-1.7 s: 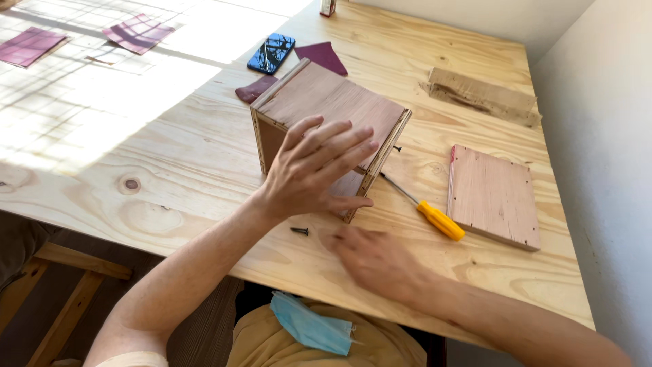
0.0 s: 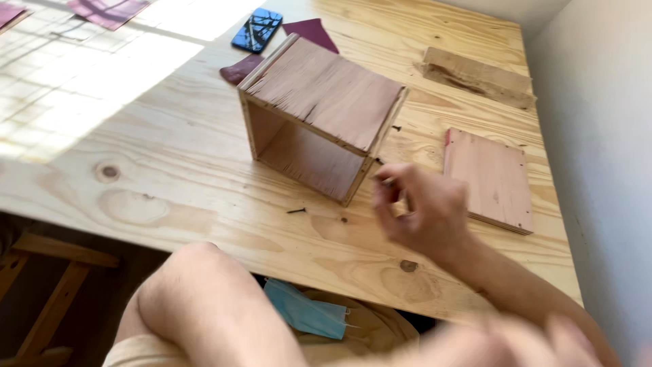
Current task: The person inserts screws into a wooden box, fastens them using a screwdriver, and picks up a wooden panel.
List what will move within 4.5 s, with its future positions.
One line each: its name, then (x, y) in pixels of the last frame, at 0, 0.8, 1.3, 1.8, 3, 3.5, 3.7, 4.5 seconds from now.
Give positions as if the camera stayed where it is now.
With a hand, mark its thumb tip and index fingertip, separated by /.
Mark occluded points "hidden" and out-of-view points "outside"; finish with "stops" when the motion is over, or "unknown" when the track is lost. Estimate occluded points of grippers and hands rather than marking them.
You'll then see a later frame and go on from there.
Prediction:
yellow-handled screwdriver: (400, 207) hidden hidden hidden (419, 189) (475, 198) (476, 210) (459, 207)
left hand: (504, 328)/(562, 288) (370, 175)/(383, 126) (365, 164)/(378, 134) (373, 175)/(380, 135) (373, 180)/(371, 143) (377, 169)/(366, 145) stops
right hand: (378, 189)/(373, 181) (393, 155)/(387, 156) (394, 158)/(392, 160) (384, 152)/(382, 181) (426, 208)/(430, 192) (496, 217)/(500, 196) (498, 228)/(508, 214) (479, 225)/(489, 212)

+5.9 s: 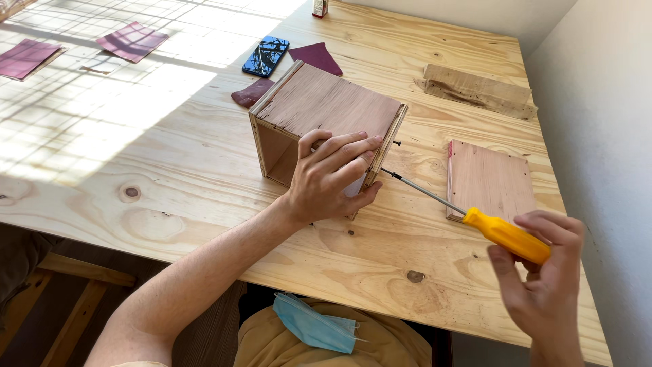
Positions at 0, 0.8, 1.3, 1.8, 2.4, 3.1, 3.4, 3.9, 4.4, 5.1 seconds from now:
left hand: (384, 174)/(370, 163) (382, 173)/(368, 165) (382, 173)/(366, 166) (362, 158)/(369, 159) stops
right hand: (494, 248)/(526, 218) (509, 234)/(541, 215) (525, 229)/(529, 211) (495, 244)/(519, 221) (496, 253)/(528, 231) (492, 245)/(518, 220) (506, 233)/(506, 218) (503, 242)/(527, 220) (500, 240)/(500, 227) (489, 245)/(516, 212)

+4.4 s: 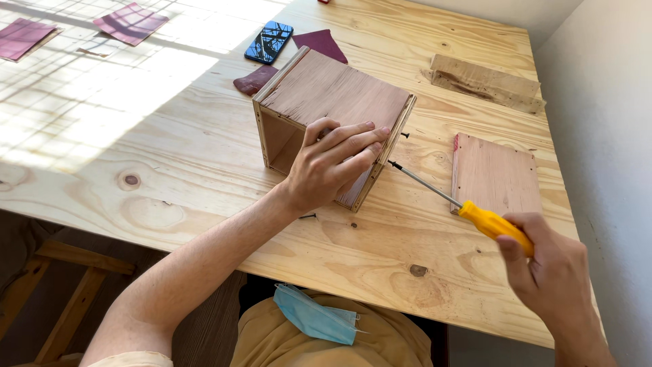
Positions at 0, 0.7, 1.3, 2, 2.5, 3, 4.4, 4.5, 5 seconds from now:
plywood box: (331, 122) (333, 123) (331, 120) (327, 107) stops
yellow-handled screwdriver: (468, 210) (471, 206) (460, 205) (454, 179) (451, 177) (447, 178) stops
black screw: (392, 163) (391, 163) (386, 160) (379, 139) stops
left hand: (370, 152)/(377, 151) (371, 152)/(377, 153) (373, 148)/(380, 146) (361, 127)/(370, 131) stops
right hand: (505, 236)/(505, 223) (494, 241)/(522, 209) (494, 232)/(500, 210) (475, 205)/(499, 197) (471, 199)/(491, 178) (470, 205)/(484, 182) (483, 198)/(485, 185) (486, 195)/(476, 194) (474, 205)/(485, 186)

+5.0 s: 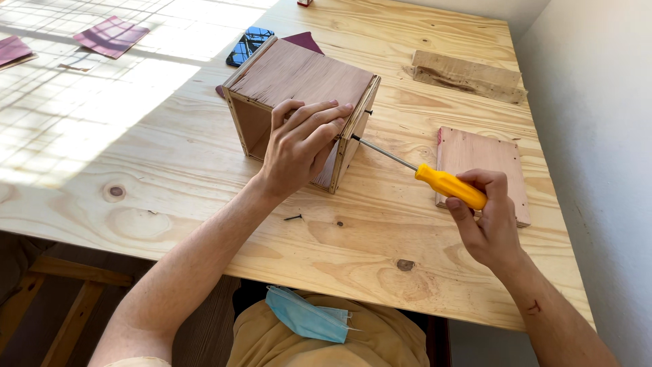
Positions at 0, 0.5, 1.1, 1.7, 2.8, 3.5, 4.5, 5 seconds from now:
yellow-handled screwdriver: (423, 172) (427, 168) (429, 164) (430, 158) (442, 136) (445, 132) stops
left hand: (334, 128)/(347, 126) (336, 128)/(347, 126) (335, 127)/(346, 125) (324, 124)/(335, 131) (333, 131)/(357, 94) (329, 132)/(359, 93) (322, 138)/(364, 102) (345, 85)/(318, 51)
right hand: (454, 197)/(465, 178) (454, 188)/(471, 173) (471, 180)/(467, 162) (443, 179)/(436, 157) (446, 148)/(465, 119) (456, 146)/(465, 126) (458, 141)/(464, 124) (447, 146)/(457, 129)

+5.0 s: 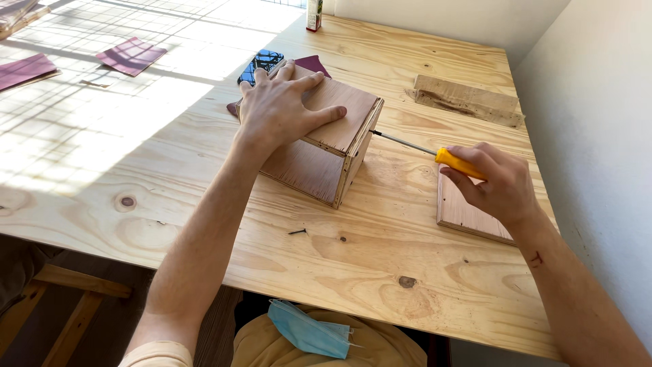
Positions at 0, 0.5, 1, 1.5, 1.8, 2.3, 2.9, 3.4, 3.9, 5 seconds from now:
left hand: (348, 110)/(322, 77) (347, 111)/(325, 81) (346, 111)/(325, 80) (346, 112)/(324, 82) (347, 114)/(325, 90) (348, 115)/(325, 93) (346, 112)/(327, 91) stops
right hand: (443, 168)/(452, 153) (446, 157)/(453, 156) (433, 160)/(457, 156) (427, 165)/(458, 161) (435, 152)/(461, 167) (437, 153)/(459, 169) (435, 156)/(456, 172) (440, 152)/(458, 164) (437, 157)/(461, 169) (438, 155)/(457, 171)

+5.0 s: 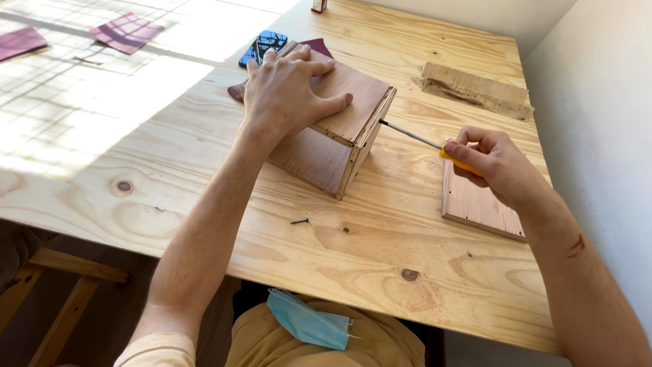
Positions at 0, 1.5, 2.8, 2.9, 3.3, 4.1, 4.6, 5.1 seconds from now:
plywood box: (317, 116) (315, 118) (315, 116) (315, 115) (310, 120) (330, 127) stops
yellow-handled screwdriver: (445, 151) (445, 147) (413, 217) stops
black screw: (301, 221) (301, 221) (291, 222) (293, 225) hidden hidden (382, 164) (381, 163)
left hand: (355, 100)/(333, 72) (353, 101)/(332, 71) (350, 102)/(331, 67) (350, 101)/(330, 67) (336, 114)/(317, 63) (355, 180)/(342, 143) (378, 179)/(360, 153) (379, 184)/(367, 151)
right hand: (445, 145)/(465, 162) (442, 144)/(463, 157) (302, 219)/(307, 224) (306, 219)/(308, 223) (404, 112)/(399, 112) (393, 155)/(391, 155) (390, 168)/(387, 165) (392, 164)/(391, 158)

